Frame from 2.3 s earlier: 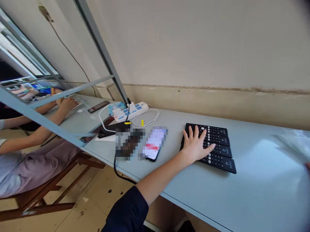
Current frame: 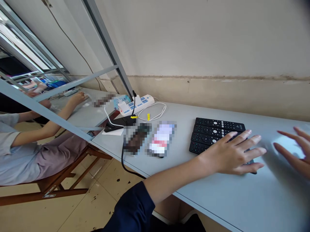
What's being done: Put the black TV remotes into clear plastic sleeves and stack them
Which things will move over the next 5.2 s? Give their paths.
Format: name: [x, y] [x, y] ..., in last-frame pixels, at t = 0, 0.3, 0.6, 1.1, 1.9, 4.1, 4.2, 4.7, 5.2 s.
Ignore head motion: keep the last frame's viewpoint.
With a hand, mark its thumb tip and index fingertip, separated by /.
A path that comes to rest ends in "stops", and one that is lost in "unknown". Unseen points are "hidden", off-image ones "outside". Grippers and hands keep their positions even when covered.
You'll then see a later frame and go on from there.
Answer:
bundle of clear plastic sleeves: [303, 134] [303, 134] [303, 134] [303, 134] [303, 134] outside outside hidden outside
left hand: [264, 166]/[261, 149] [265, 165]/[258, 151] [278, 191]/[281, 185] [265, 178]/[262, 182] [262, 175]/[264, 179] [240, 158]/[233, 130] [245, 160]/[239, 131] outside [292, 156]/outside
right hand: [278, 142]/[272, 132] [259, 147]/[253, 137] [259, 151]/[252, 149] [260, 150]/[254, 146] [263, 156]/[253, 149] outside outside outside outside/[306, 157]

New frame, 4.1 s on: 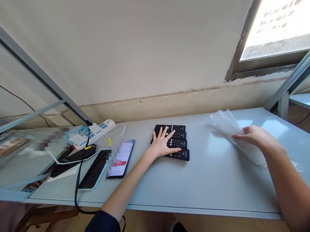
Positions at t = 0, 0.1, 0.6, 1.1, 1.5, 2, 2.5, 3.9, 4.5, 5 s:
black TV remote: [174, 154] [174, 154] [174, 154] [174, 154] [174, 154] [207, 137] [215, 138] hidden [195, 123] [192, 132]
black TV remote: [174, 144] [174, 144] [174, 144] [174, 144] [174, 144] [214, 131] [222, 132] [211, 136] hidden hidden
group of black TV remotes: [173, 131] [173, 131] [173, 131] [173, 131] [173, 131] [229, 126] [240, 129] [243, 137] stops
bundle of clear plastic sleeves: [237, 135] [236, 133] [247, 112] [206, 151] [186, 148] [185, 152] [199, 151] [204, 149] stops
clear plastic sleeve: hidden hidden hidden hidden hidden hidden hidden [158, 128] [168, 142] [164, 147]
left hand: [181, 150]/[175, 130] [184, 150]/[178, 131] [225, 148]/[225, 131] [201, 138]/[203, 124] [178, 147]/[182, 136] [174, 148]/[185, 148] [187, 142]/[199, 148] [168, 136]/[176, 137] [165, 142]/[169, 144] [169, 149]/[174, 138]
right hand: [230, 130]/[238, 135] [233, 126]/[238, 131] [243, 106]/[240, 112] [201, 134]/[202, 136] [202, 139]/[203, 125] [200, 129]/[209, 122] [210, 126]/[217, 122] unknown

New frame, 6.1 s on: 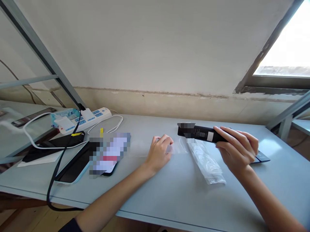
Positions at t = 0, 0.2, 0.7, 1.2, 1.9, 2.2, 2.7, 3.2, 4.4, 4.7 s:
black TV remote: [206, 134] [208, 133] [203, 137] [203, 133] [211, 143] [214, 142] [211, 143] [194, 154] [186, 150] [186, 141]
clear plastic sleeve: [162, 146] [162, 148] [150, 142] [154, 145] [159, 148] [160, 150] [160, 152] [156, 155] [162, 146] [168, 142]
left hand: [167, 147]/[172, 147] [175, 153]/[176, 146] [165, 145]/[169, 149] [169, 146]/[170, 148] [173, 150]/[177, 149] [181, 154]/[180, 149] [185, 156]/[183, 150] [185, 167]/[176, 156] [181, 158]/[177, 140] [173, 148]/[172, 138]
right hand: [221, 137]/[219, 149] [220, 137]/[219, 148] [213, 136]/[210, 140] [204, 136]/[208, 133] [221, 128]/[220, 127] [230, 125]/[230, 131] [223, 125]/[230, 133] [206, 140]/[209, 143] [195, 150]/[184, 143] [208, 133]/[191, 136]

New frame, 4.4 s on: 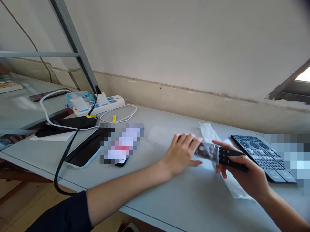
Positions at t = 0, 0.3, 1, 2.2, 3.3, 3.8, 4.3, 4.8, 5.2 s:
black TV remote: [216, 153] [220, 143] [193, 149] [184, 151] [173, 135] [174, 129] stops
black TV remote: hidden hidden hidden [268, 163] [262, 160] [262, 162] [255, 159] [248, 160] [248, 159]
clear plastic sleeve: [182, 144] [188, 141] [198, 152] [186, 151] [176, 131] [178, 128] stops
clear plastic sleeve: hidden hidden hidden hidden hidden hidden [252, 129] [204, 142] [177, 164]
left hand: [202, 161]/[200, 141] [192, 149]/[193, 137] [200, 158]/[205, 144] [200, 162]/[204, 152] [198, 146]/[194, 131] [212, 154]/[221, 139] [237, 133]/[236, 133] [200, 151]/[197, 160] [188, 178]/[190, 176]
right hand: [228, 155]/[209, 145] [249, 137]/[221, 138] [214, 158]/[202, 149] [221, 149]/[212, 145] [249, 148]/[244, 145] [250, 148]/[242, 145] [247, 147]/[242, 144] [238, 147]/[238, 143] [234, 149]/[239, 144]

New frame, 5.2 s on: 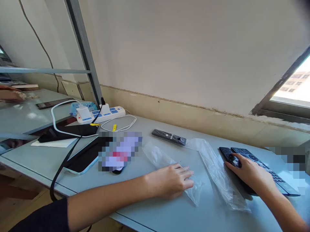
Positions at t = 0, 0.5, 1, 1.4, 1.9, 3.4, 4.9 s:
black TV remote: [237, 169] [241, 171] [233, 149] [216, 158] [220, 160] [209, 150] [223, 167]
clear plastic sleeve: [172, 173] [174, 173] [166, 162] [170, 169] stops
left hand: [182, 187]/[184, 186] [188, 182]/[193, 184] [177, 161]/[178, 165] [180, 168]/[184, 174] [181, 168]/[191, 170] [184, 167]/[189, 172] [194, 177]/[191, 169]
right hand: [225, 160]/[230, 155] [224, 160]/[230, 155] [225, 151]/[229, 141] [213, 162]/[215, 152] [226, 156]/[234, 173] [217, 153]/[211, 143] [252, 149]/[238, 157]

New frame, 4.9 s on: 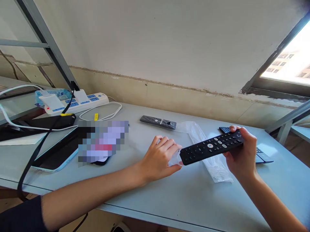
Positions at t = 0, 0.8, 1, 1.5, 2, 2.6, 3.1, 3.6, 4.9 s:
black TV remote: [212, 147] [208, 152] [208, 152] [194, 153] [185, 153] [189, 150] [199, 138] [203, 136] [177, 149]
clear plastic sleeve: [160, 153] [155, 151] [153, 149] [154, 150] [152, 148] [157, 138] [170, 137] [173, 139] [182, 149]
left hand: [183, 159]/[180, 152] [182, 168]/[174, 158] [184, 167]/[173, 156] [183, 164]/[173, 153] [181, 160]/[174, 149] [178, 154]/[178, 137] [167, 142]/[168, 129] [177, 150]/[172, 132] [181, 158]/[181, 140]
right hand: [242, 126]/[227, 135] [225, 140]/[224, 142] [221, 140]/[225, 145] [201, 148]/[206, 148] [191, 153]/[184, 141] [195, 153]/[183, 138] [215, 132]/[203, 132] [224, 124]/[209, 127] [196, 147]/[187, 142]

